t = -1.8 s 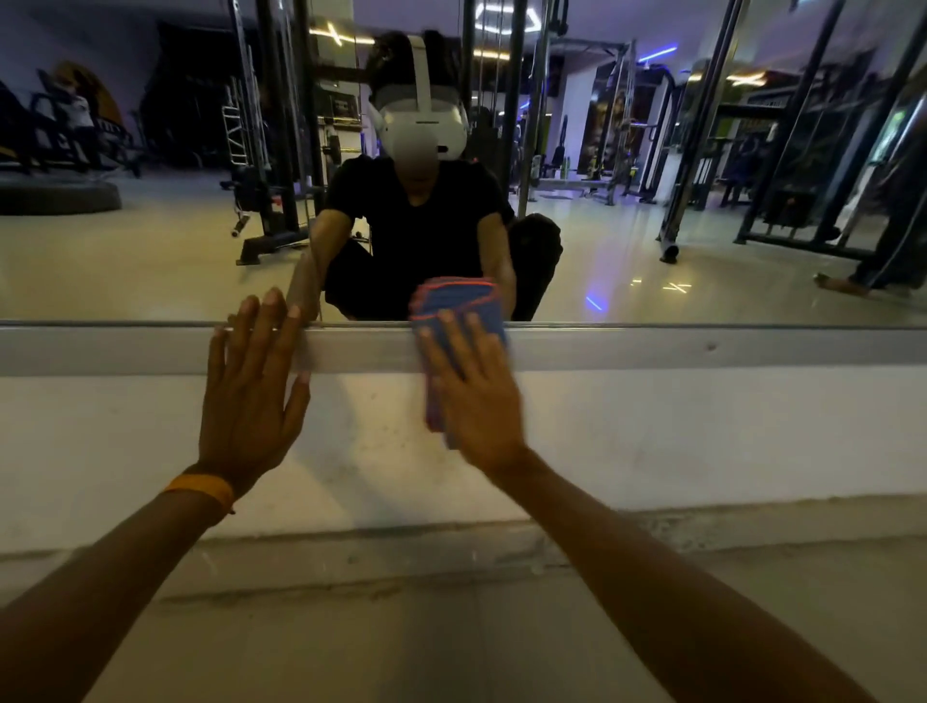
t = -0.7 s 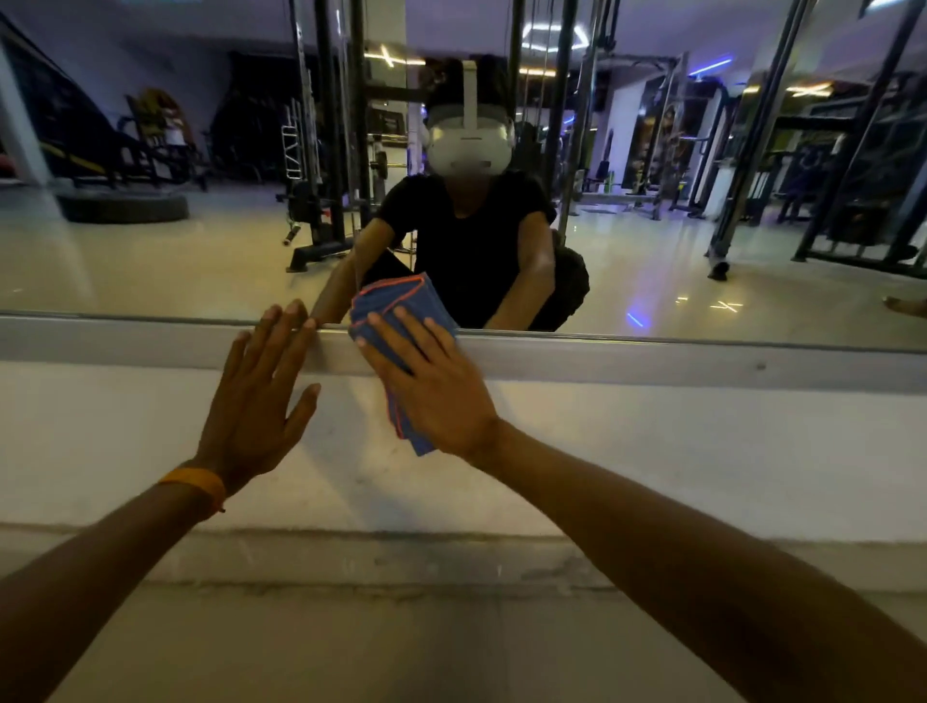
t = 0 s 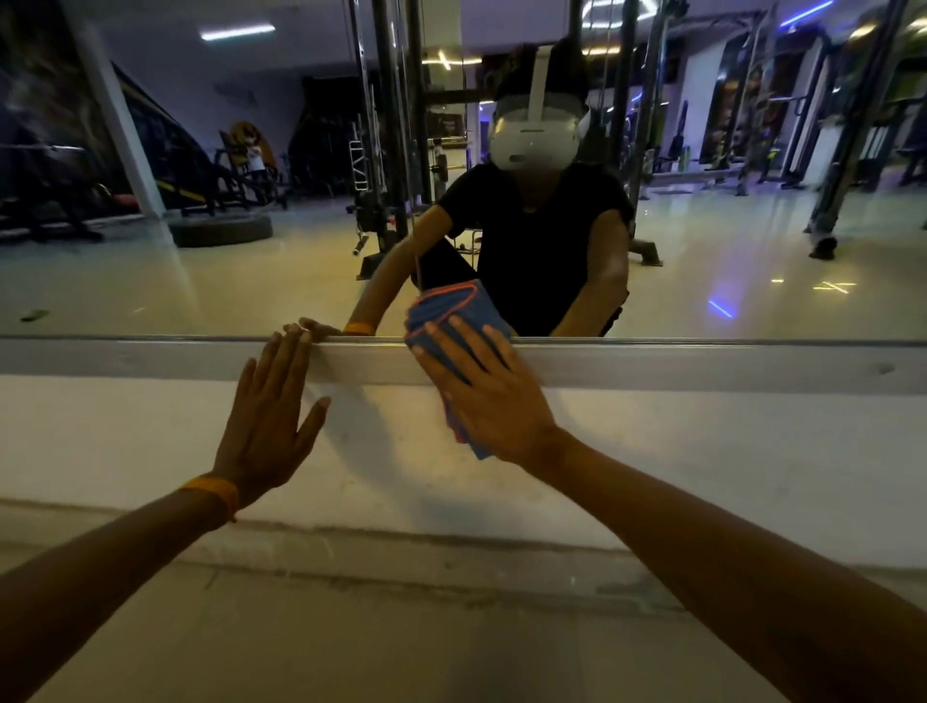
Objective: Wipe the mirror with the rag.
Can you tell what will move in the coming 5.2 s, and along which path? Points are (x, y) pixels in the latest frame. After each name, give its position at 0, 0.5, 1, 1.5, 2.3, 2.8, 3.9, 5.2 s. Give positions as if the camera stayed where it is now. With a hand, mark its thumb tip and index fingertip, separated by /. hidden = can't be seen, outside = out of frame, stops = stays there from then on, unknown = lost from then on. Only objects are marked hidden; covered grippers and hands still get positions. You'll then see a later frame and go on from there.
blue rag with red trim: (462, 357) (439, 348) (466, 357) (489, 363) (395, 328) (480, 345) (347, 346) (329, 341)
left hand: (327, 397)/(301, 335) (299, 375)/(269, 321) (224, 378)/(206, 326) (214, 388)/(198, 333) (225, 387)/(199, 333) (226, 393)/(203, 335) (171, 382)/(167, 327) (119, 381)/(97, 328)
right hand: (453, 384)/(430, 335) (426, 376)/(401, 335) (443, 391)/(427, 339) (482, 386)/(467, 333) (379, 366)/(358, 316) (465, 377)/(451, 325) (340, 376)/(327, 328) (324, 373)/(313, 324)

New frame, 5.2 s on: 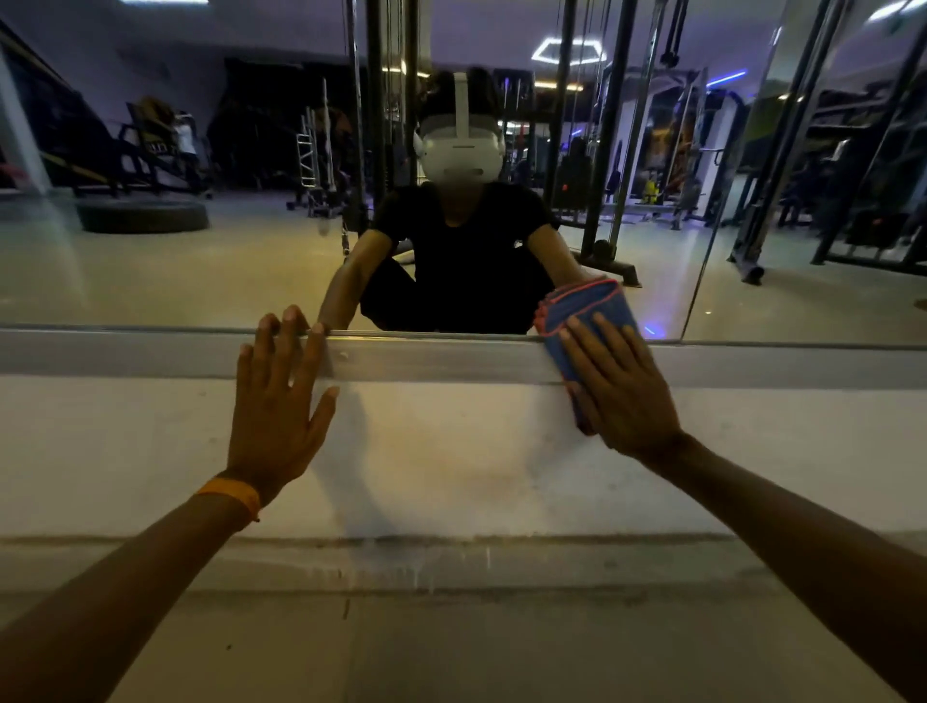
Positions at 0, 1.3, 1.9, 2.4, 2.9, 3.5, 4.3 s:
blue rag with red trim: (589, 344) (486, 335) (353, 352) (226, 344) (344, 335) (331, 337) (155, 341)
left hand: (334, 385)/(307, 324) (263, 384)/(249, 326) (156, 384)/(136, 326) (159, 389)/(141, 329) (170, 399)/(149, 333) (145, 386)/(116, 327) (70, 373)/(60, 318)
right hand: (573, 376)/(574, 326) (483, 377)/(469, 328) (348, 384)/(337, 330) (221, 384)/(197, 330) (336, 381)/(310, 328) (317, 379)/(299, 325) (153, 378)/(119, 325)

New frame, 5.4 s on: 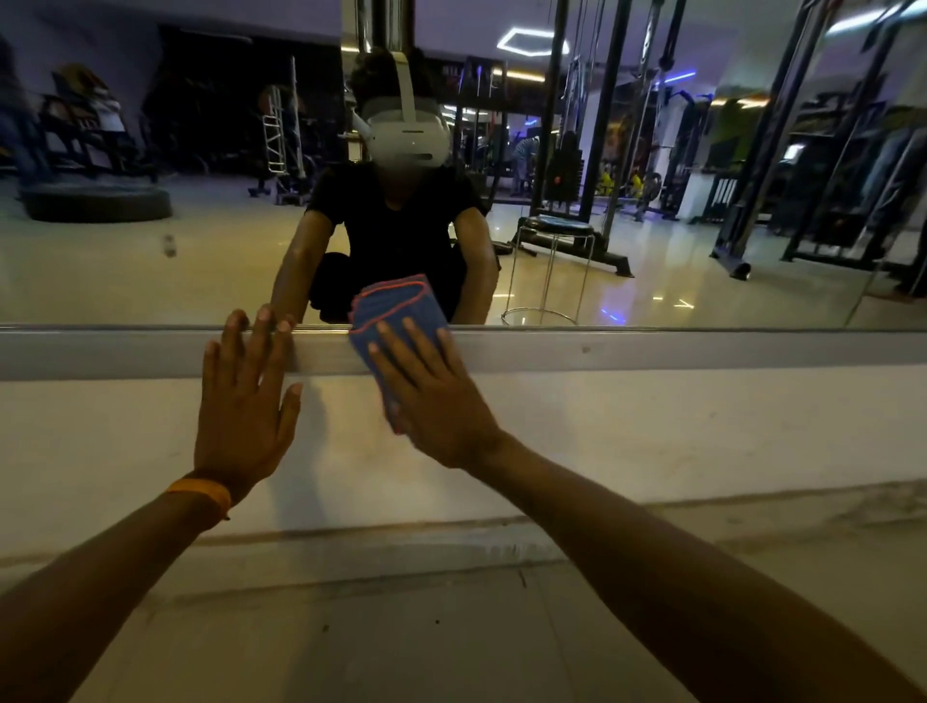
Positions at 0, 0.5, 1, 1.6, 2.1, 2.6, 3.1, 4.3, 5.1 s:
blue rag with red trim: (403, 344) (504, 347) (540, 350) (506, 349) (404, 334) (320, 325) (274, 332) (310, 335) (233, 334)
left hand: (299, 385)/(276, 323) (295, 397)/(277, 326) (257, 393)/(241, 325) (230, 385)/(212, 319) (189, 373)/(169, 300) (194, 382)/(175, 313) (195, 383)/(178, 319) (200, 389)/(188, 323) (98, 384)/(108, 312)
right hand: (391, 394)/(379, 340) (481, 385)/(488, 330) (518, 377)/(529, 329) (490, 370)/(499, 324) (394, 381)/(386, 323) (305, 359)/(298, 302) (273, 392)/(246, 321) (297, 377)/(285, 319) (227, 377)/(216, 308)

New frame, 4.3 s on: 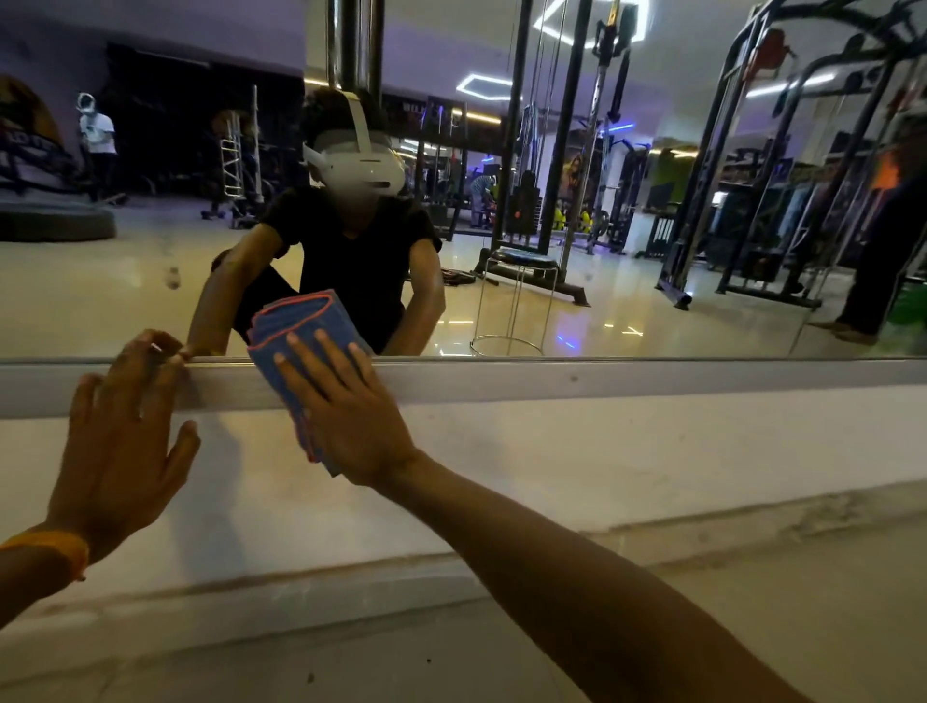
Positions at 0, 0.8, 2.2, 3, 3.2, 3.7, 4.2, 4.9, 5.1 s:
blue rag with red trim: (314, 368) (235, 367) (309, 378) (178, 361) (62, 357) (164, 355) (204, 354) outside outside
left hand: (197, 425)/(183, 356) (87, 423)/(99, 345) (11, 411)/(11, 336) outside outside outside outside outside outside
right hand: (300, 410)/(291, 352) (227, 412)/(219, 341) (294, 403)/(300, 348) (162, 402)/(150, 341) (60, 408)/(11, 350) (157, 412)/(124, 353) (194, 404)/(182, 345) outside outside

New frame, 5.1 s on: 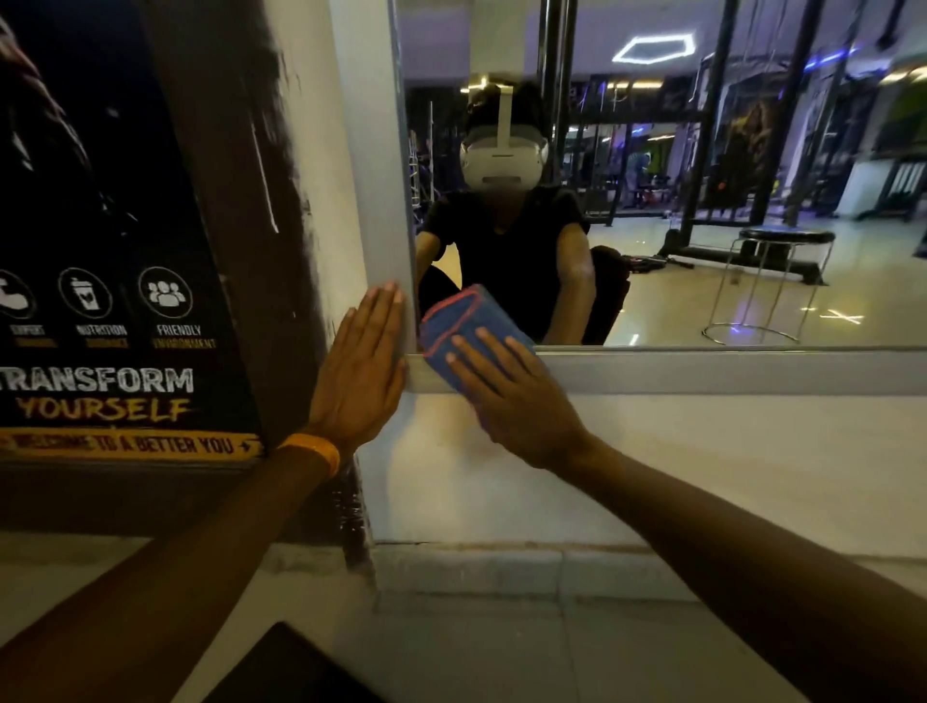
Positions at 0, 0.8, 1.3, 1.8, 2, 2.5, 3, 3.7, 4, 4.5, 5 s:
blue rag with red trim: (477, 345) (539, 348) (556, 425) (476, 436) (372, 371) (410, 296) (422, 304) (405, 49) outside outside outside
left hand: (405, 354)/(394, 295) (416, 386)/(390, 328) (515, 406)/(535, 415) (485, 441)/(482, 426) (383, 384)/(371, 371) (435, 338)/(396, 292) (438, 345)/(420, 296) (430, 88)/(388, 23) (424, 16)/outside outside outside
right hand: (482, 391)/(461, 346) (555, 401)/(536, 349) (543, 428)/(542, 382) (506, 405)/(486, 388) (540, 387)/(528, 341) (542, 331)/(529, 290) (523, 318)/(523, 257) (519, 144)/(517, 68) (525, 99)/(522, 18) outside outside

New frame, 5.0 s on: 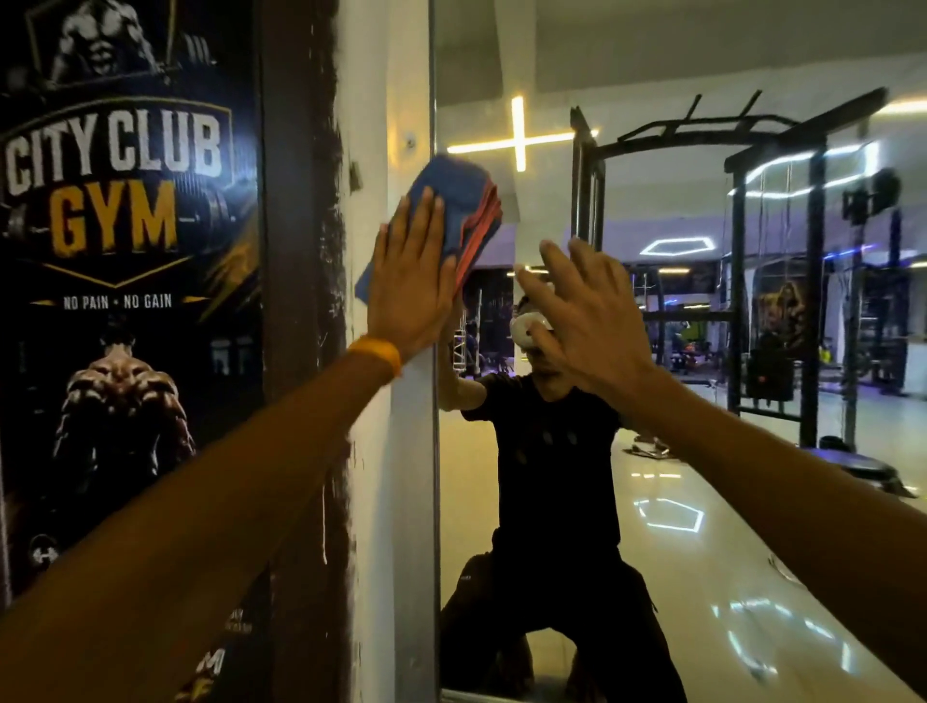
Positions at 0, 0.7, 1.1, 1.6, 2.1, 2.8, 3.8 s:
blue rag with red trim: (437, 232) (438, 266) (436, 197) (437, 194) (435, 113) outside outside
left hand: (458, 251)/(429, 210) (460, 290)/(436, 241) (455, 220)/(431, 174) (451, 225)/(432, 176) (447, 147)/(435, 92) outside outside
right hand: (527, 318)/(530, 268) (529, 303)/(531, 259) (511, 219)/(518, 176) (530, 192)/(526, 144) (550, 95)/(539, 52) outside outside

